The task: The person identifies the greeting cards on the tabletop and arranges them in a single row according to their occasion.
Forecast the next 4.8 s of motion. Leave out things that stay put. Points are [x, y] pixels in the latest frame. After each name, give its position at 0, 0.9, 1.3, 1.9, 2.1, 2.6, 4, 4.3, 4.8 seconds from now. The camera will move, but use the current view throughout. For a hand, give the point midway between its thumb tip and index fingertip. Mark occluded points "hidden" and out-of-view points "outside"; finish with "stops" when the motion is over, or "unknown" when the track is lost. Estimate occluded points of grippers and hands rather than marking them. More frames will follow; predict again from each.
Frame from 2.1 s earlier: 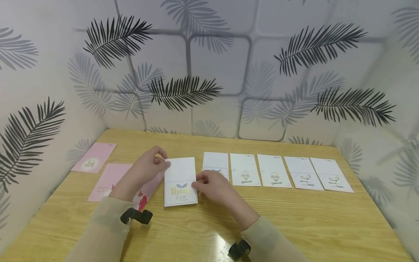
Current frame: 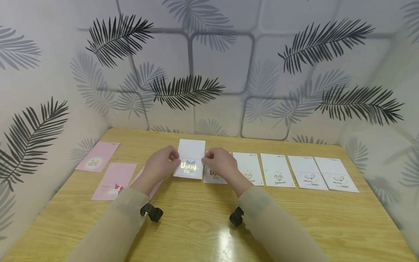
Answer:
left hand: [182, 157] [183, 163] [183, 163] [184, 164] [185, 164] [186, 162] [169, 159] [157, 162] [147, 167]
right hand: [205, 158] [206, 163] [206, 162] [206, 163] [206, 163] [206, 163] [196, 162] [187, 168] [174, 180]

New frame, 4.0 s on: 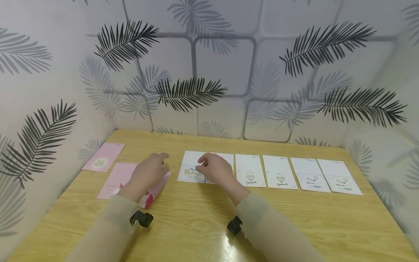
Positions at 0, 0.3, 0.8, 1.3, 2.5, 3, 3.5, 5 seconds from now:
pink card with red butterfly design: [153, 191] [153, 191] [153, 191] [153, 191] [151, 185] [154, 186] [154, 186] [150, 180]
left hand: [173, 159] [161, 162] [151, 167] [147, 172] [146, 182] [149, 183] [151, 182] [145, 169]
right hand: [199, 163] [190, 168] [177, 180] [167, 187] [165, 193] [165, 192] [165, 193] [168, 187]

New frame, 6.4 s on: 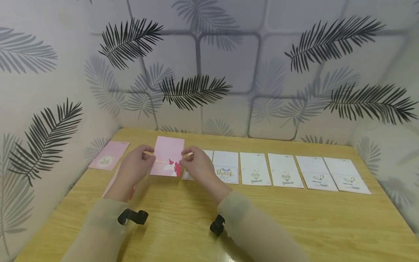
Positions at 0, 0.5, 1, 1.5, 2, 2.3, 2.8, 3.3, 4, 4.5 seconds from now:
left hand: [160, 151] [163, 149] [164, 152] [163, 153] [164, 155] [164, 156] [167, 159] [167, 160] [163, 157] [154, 157]
right hand: [184, 156] [188, 153] [187, 157] [188, 158] [187, 160] [187, 161] [187, 162] [187, 163] [185, 160] [175, 163]

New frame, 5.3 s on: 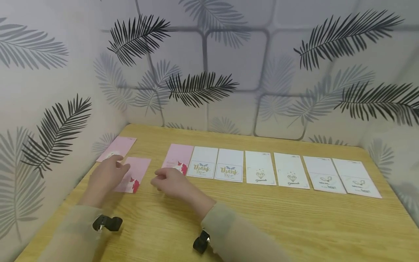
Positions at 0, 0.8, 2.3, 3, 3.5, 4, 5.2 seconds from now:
pink card with red butterfly design: [132, 174] [129, 171] [131, 175] [134, 176] [135, 176] [136, 176] [126, 167]
left hand: [133, 160] [123, 169] [130, 175] [131, 177] [130, 173] [130, 171] [125, 158]
right hand: [159, 173] [149, 175] [148, 176] [148, 176] [148, 176] [148, 176] [150, 172]

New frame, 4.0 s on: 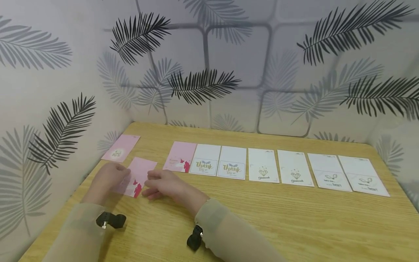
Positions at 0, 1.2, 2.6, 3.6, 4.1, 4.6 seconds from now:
pink card with red butterfly design: [136, 176] [134, 169] [153, 144] [154, 148] [154, 151] [155, 152]
left hand: [134, 169] [129, 157] [144, 146] [147, 150] [147, 152] [147, 153]
right hand: [152, 175] [153, 171] [171, 146] [167, 162] stops

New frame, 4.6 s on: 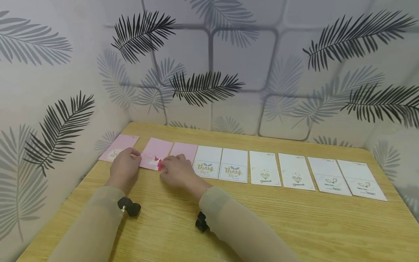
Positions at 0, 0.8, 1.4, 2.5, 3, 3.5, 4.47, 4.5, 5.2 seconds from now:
pink card with round white emblem: [119, 148] [119, 148] [119, 148] [119, 148] [119, 148] [122, 147] [124, 156] stops
left hand: [146, 154] [147, 157] [153, 157] [153, 158] [144, 151] [130, 149] [124, 156] [124, 156] [121, 159]
right hand: [167, 165] [166, 167] [166, 166] [166, 168] [164, 167] [158, 166] [150, 169] [150, 169] [146, 166]

